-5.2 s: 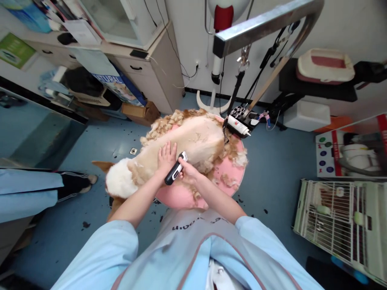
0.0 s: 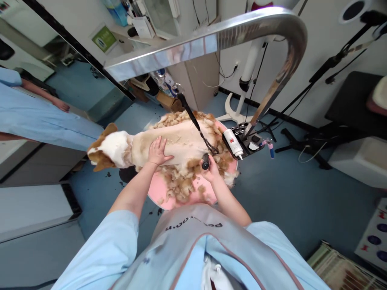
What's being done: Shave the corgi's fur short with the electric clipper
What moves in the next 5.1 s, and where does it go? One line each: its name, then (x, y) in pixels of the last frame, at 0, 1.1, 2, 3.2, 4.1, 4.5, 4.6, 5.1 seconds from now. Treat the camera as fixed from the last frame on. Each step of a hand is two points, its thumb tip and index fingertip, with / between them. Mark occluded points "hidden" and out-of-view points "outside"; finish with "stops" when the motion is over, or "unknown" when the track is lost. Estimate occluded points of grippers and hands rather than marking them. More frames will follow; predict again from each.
black electric clipper: (206, 162) (176, 170) (163, 163) (167, 166) (182, 160) (199, 165) stops
left hand: (172, 156)/(165, 140) (175, 147)/(175, 135) (172, 147)/(173, 134) stops
right hand: (208, 157)/(206, 160) (169, 169)/(176, 161) (167, 164)/(169, 155) (174, 165)/(174, 156) (180, 159)/(185, 154) (193, 162)/(199, 158) stops

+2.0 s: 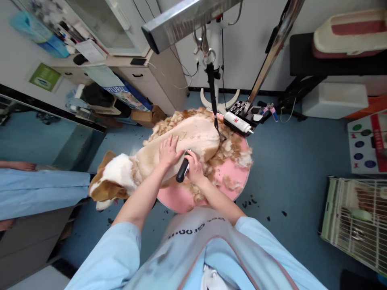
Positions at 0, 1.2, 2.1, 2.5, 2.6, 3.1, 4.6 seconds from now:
black electric clipper: (183, 168) (190, 169) (202, 155) (219, 153) (220, 152) (220, 151) (224, 129)
left hand: (183, 149)/(177, 137) (181, 149)/(174, 137) (182, 149)/(175, 138) (181, 148)/(174, 137) (181, 147)/(174, 137) (182, 147)/(174, 136) (197, 137)/(187, 129)
right hand: (187, 168)/(185, 157) (194, 165)/(191, 156) (199, 155)/(202, 148) (212, 153)/(215, 147) (209, 152)/(212, 146) (211, 153)/(213, 145) (216, 134)/(216, 128)

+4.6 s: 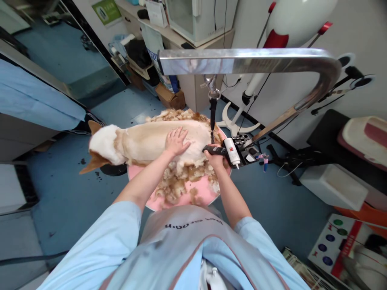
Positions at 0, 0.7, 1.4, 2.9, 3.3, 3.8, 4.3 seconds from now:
black electric clipper: (215, 151) (213, 151) (183, 133) (205, 144) (203, 152) (208, 158) (210, 165)
left hand: (189, 142)/(186, 131) (181, 137)/(178, 129) (178, 130)/(177, 125) (180, 131)/(178, 125) (179, 131)/(176, 126) (179, 130)/(176, 125) (200, 147)/(195, 134)
right hand: (206, 150)/(209, 146) (202, 151)/(206, 147) (177, 141)/(183, 136) (196, 149)/(200, 145) (195, 155)/(198, 150) (199, 159)/(203, 153) (204, 163)/(208, 159)

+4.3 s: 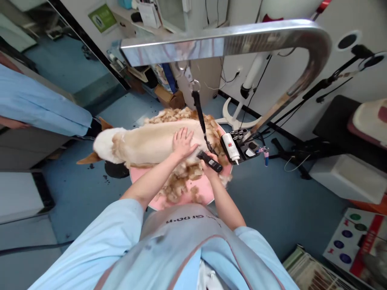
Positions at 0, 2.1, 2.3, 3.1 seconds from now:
black electric clipper: (209, 161) (175, 137) (146, 99) (174, 148)
tan and white corgi: (154, 143) (169, 126) (172, 129) (179, 125)
left hand: (198, 144)/(193, 131) (146, 135)/(135, 131) (149, 126)/(138, 125) (170, 129)/(154, 121)
right hand: (203, 160)/(206, 155) (164, 145)/(171, 139) (141, 109)/(146, 100) (167, 157)/(173, 144)

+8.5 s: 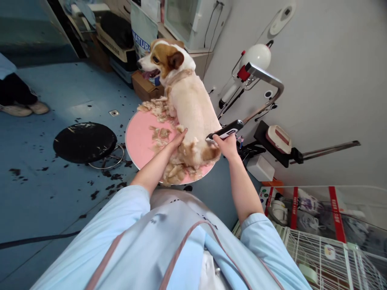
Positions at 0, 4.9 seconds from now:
black electric clipper: (225, 131) (236, 127)
right hand: (215, 135)/(218, 133) (230, 131)/(229, 128)

